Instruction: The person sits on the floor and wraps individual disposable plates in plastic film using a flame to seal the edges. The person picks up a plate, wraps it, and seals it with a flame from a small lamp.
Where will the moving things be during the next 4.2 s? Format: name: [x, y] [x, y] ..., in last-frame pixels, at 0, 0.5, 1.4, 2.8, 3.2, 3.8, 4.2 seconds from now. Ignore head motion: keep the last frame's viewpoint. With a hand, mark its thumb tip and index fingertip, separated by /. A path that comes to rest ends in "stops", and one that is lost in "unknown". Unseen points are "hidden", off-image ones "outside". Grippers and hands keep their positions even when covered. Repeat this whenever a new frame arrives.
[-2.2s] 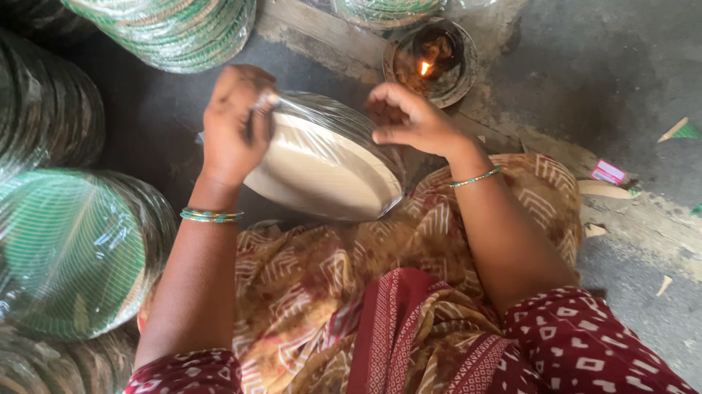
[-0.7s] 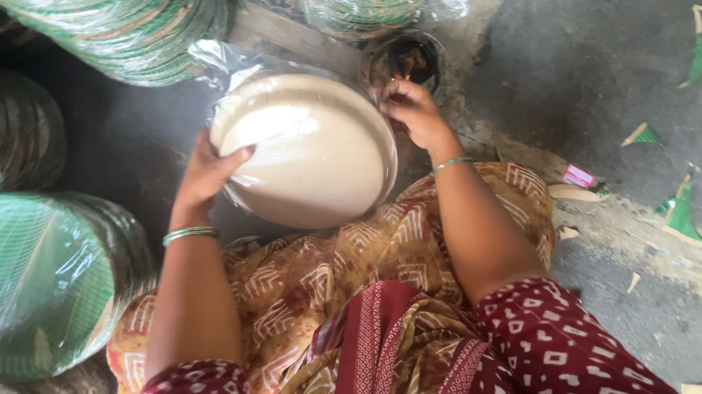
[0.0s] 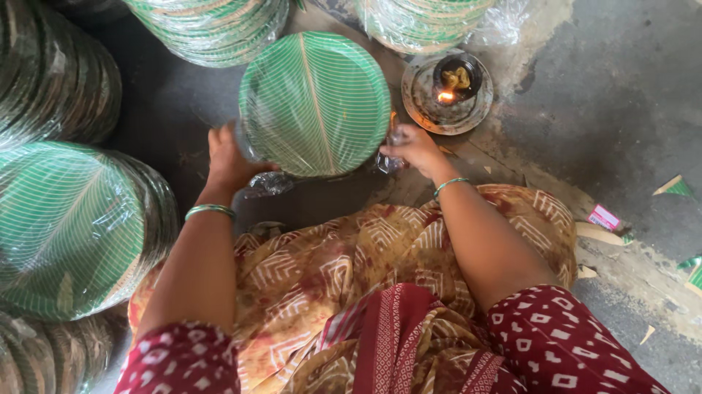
plastic-wrapped pack of green paper plates: [315, 105] [315, 111] [343, 144] [363, 177] [386, 155] [374, 136] [328, 145]
left hand: [275, 170]/[234, 124] [271, 173]/[268, 173] [268, 82]/[263, 80] [357, 104]/[355, 102] [307, 108]/[303, 113] [323, 131]/[303, 124] [293, 184]/[251, 111]
right hand: [383, 151]/[388, 140] [397, 156]/[399, 156] [420, 92]/[419, 89] [368, 126]/[369, 119] [427, 89]/[432, 85] [445, 105]/[444, 104] [440, 129]/[407, 101]

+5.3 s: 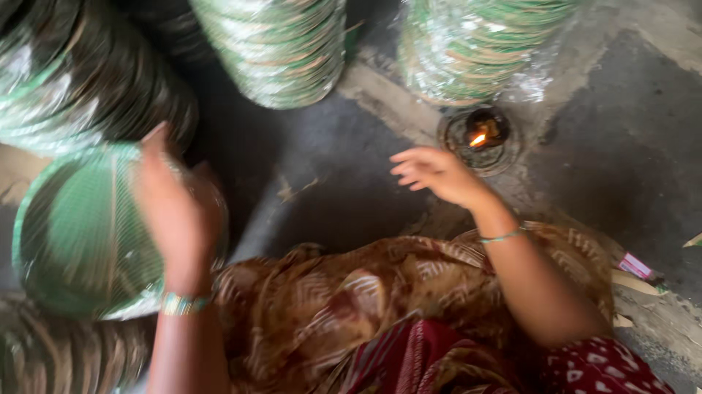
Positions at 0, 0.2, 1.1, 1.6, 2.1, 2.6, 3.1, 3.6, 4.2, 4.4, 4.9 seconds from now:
plastic-wrapped pack of green paper plates: hidden hidden [529, 52] [369, 149] [369, 227] [355, 142] [369, 163] [367, 154] [374, 155] [402, 211] [363, 99]
left hand: [198, 185]/[153, 138] [381, 79]/outside outside [334, 112]/[324, 80] [257, 105]/[251, 79] [231, 103]/[238, 109] [332, 198]/[296, 191] [332, 192]/[331, 196] [331, 196]/[329, 195] [275, 222]/[273, 214] [286, 138]/[283, 130]
right hand: [409, 169]/[397, 160] [504, 135]/[497, 128] [592, 126]/[586, 106] [413, 201]/[418, 161] [499, 341]/[465, 242] [486, 125]/[486, 126] [434, 181]/[455, 158] [433, 182]/[436, 195] [450, 177]/[448, 175] [523, 179]/[511, 176] [439, 163]/[436, 169]

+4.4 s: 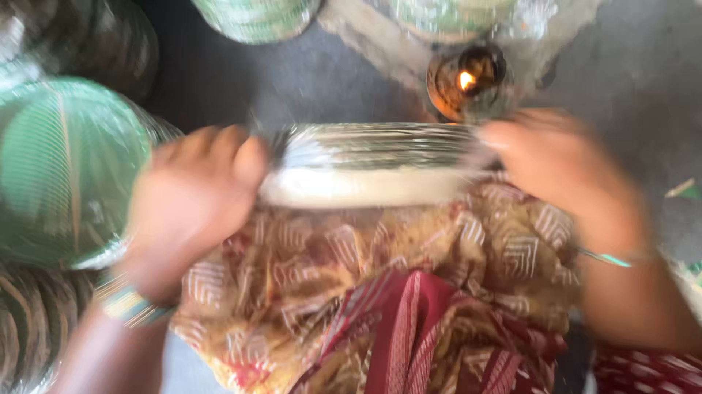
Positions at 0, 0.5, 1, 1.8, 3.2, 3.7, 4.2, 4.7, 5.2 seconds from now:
plastic-wrapped pack of green paper plates: [373, 164] [336, 45] [365, 139] [371, 144] [393, 150] [378, 143] [339, 101] [347, 110] [361, 152]
left hand: [235, 171]/[232, 162] [250, 84]/[247, 74] [312, 74]/[310, 72] [333, 59]/[335, 65] [367, 144]/[328, 123] [342, 131]/[312, 117] [334, 177]/[328, 134] [303, 183]/[289, 188] [198, 113]/[186, 115]
right hand: [499, 135]/[487, 132] [416, 122]/[413, 129] [443, 97]/[442, 96] [444, 137]/[460, 122] [461, 121]/[458, 123] [456, 118]/[457, 116] [423, 124]/[425, 100] [413, 165]/[418, 165] [540, 109]/[522, 107]

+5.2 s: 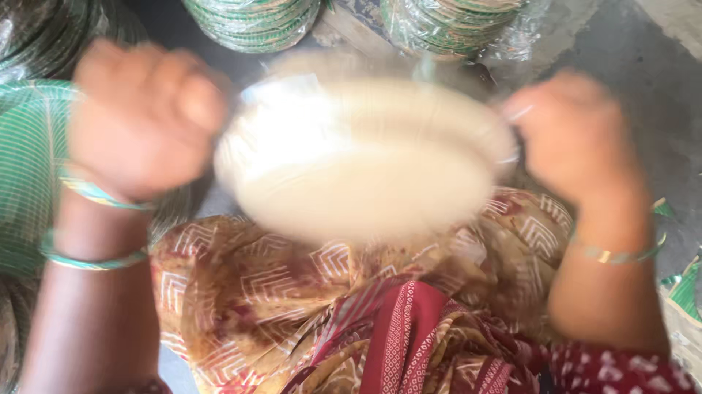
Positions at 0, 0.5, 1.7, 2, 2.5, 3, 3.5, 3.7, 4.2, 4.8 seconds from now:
plastic-wrapped pack of green paper plates: [365, 156] [344, 118] [337, 154] [346, 168] [365, 160] [378, 149] [357, 150] [281, 133] [79, 167] [2, 183]
left hand: [203, 107]/[191, 108] [272, 74]/[268, 65] [315, 60]/[314, 62] [353, 108]/[367, 98] [310, 89]/[301, 98] [355, 137]/[329, 128] [342, 127]/[318, 64] [299, 192]/[293, 159] [107, 274]/[100, 234] [193, 186]/[160, 110]
right hand: [532, 126]/[516, 123] [438, 115]/[433, 127] [419, 145]/[426, 120] [399, 129]/[398, 115] [424, 107]/[422, 105] [451, 122]/[448, 128] [456, 153]/[443, 124] [411, 126]/[377, 113] [164, 175]/[146, 142] [510, 100]/[502, 90]

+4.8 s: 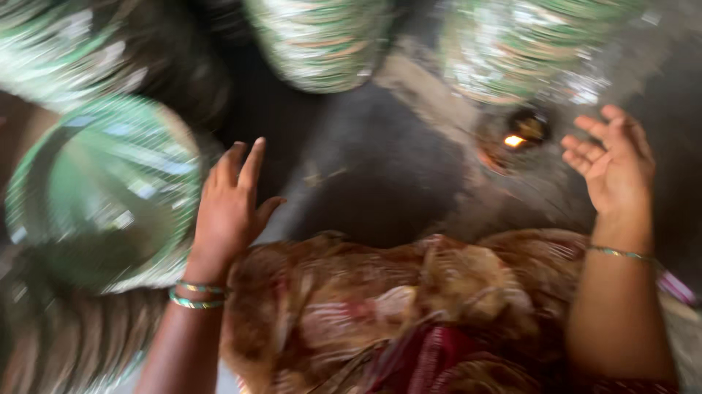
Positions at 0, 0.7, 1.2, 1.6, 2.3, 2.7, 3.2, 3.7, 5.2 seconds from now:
plastic-wrapped pack of green paper plates: hidden outside [588, 99] [410, 146] [403, 145] [406, 147] [401, 150] [410, 179] [450, 189]
left hand: [290, 203]/[273, 137] outside outside [315, 84]/[331, 84] [353, 154]/[306, 160] [371, 171]/[353, 179] [364, 176]/[362, 191] [343, 192]/[340, 187] [436, 111]/[430, 113]
right hand: [612, 126]/[602, 116] [566, 145]/[571, 131] [666, 180]/[640, 141] [518, 146]/[514, 142] [459, 174]/[486, 166] [449, 196]/[455, 201] [462, 188]/[458, 196] [516, 198]/[502, 186] [525, 167]/[537, 166]

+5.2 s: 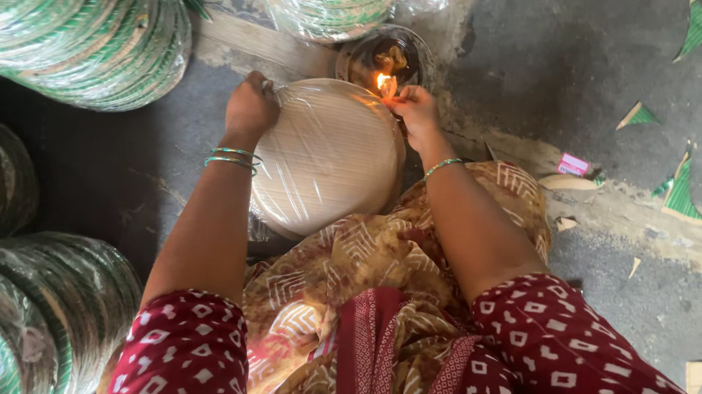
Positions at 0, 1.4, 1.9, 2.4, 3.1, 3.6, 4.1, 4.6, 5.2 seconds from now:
plastic-wrapped pack of green paper plates: [325, 158] [282, 204] [319, 163] [311, 163] [240, 147] [252, 136] [241, 224] [240, 155] [319, 152]
left hand: [267, 84]/[265, 87] [142, 169]/[171, 170] [272, 187]/[244, 170] [253, 179]/[226, 173] [250, 234]/[229, 188] [243, 228]/[237, 231] [58, 274]/[42, 272] [129, 146]/[116, 136] [246, 100]/[242, 101]
right hand: [387, 103]/[398, 97] [255, 156]/[254, 151] [389, 102]/[389, 100] [374, 102]/[373, 102] [331, 145]/[334, 121] [347, 166]/[349, 166] [374, 144]/[372, 132] [346, 103]/[347, 112] [385, 96]/[390, 88]

